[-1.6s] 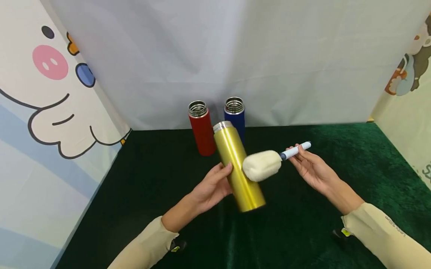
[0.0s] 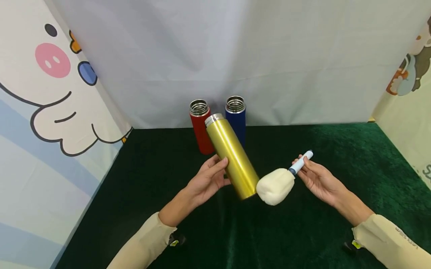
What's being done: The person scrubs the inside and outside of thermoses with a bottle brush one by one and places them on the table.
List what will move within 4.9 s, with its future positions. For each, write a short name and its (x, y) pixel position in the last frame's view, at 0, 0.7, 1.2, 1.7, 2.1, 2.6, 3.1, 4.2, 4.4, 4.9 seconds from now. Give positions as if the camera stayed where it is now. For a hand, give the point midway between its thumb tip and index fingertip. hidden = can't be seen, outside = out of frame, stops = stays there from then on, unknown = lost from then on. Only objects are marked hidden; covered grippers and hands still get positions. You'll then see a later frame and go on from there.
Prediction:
gold thermos: (233, 156) (235, 158) (246, 172) (240, 160) (248, 170) (242, 158) (251, 171) (249, 171) (239, 156) (239, 159)
sponge bottle brush with light blue handle: (287, 176) (285, 172) (279, 136) (280, 163) (279, 153) (283, 158) (278, 138) (276, 130) (276, 151) (283, 158)
left hand: (227, 153) (231, 153) (240, 162) (232, 155) (241, 163) (234, 154) (244, 165) (239, 163) (231, 152) (231, 154)
right hand: (295, 155) (295, 153) (294, 135) (294, 150) (295, 139) (299, 147) (296, 133) (293, 128) (289, 137) (292, 142)

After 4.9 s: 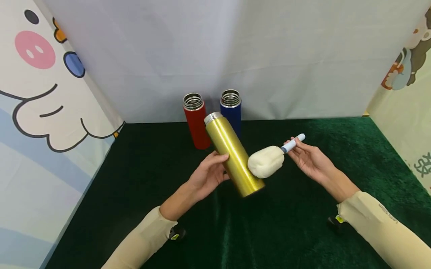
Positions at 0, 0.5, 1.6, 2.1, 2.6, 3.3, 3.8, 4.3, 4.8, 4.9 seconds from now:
gold thermos: (234, 155) (235, 157) (234, 151) (237, 161) (243, 168) (236, 157) (230, 149) (243, 171) (230, 150) (231, 150)
sponge bottle brush with light blue handle: (278, 154) (277, 154) (287, 162) (276, 144) (279, 146) (282, 156) (285, 158) (275, 142) (283, 160) (284, 159)
left hand: (226, 150) (227, 150) (224, 145) (227, 151) (238, 158) (230, 152) (224, 145) (236, 161) (226, 149) (226, 149)
right hand: (287, 138) (288, 139) (293, 142) (289, 133) (292, 131) (292, 136) (294, 137) (289, 128) (290, 138) (290, 138)

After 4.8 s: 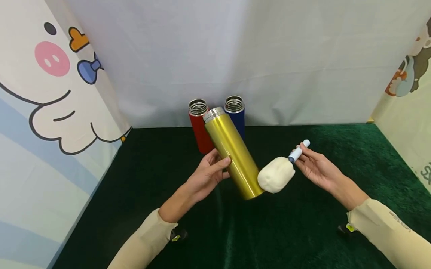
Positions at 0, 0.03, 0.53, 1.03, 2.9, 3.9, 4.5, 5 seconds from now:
gold thermos: (233, 154) (234, 154) (244, 171) (225, 153) (171, 148) (171, 130) stops
sponge bottle brush with light blue handle: (286, 164) (287, 164) (277, 142) (290, 168) hidden (313, 167) (314, 172) (314, 174)
left hand: (230, 153) (230, 153) (234, 163) (216, 148) (175, 148) (174, 130) (176, 131) (172, 131)
right hand: (292, 143) (293, 142) (293, 130) (300, 141) unknown

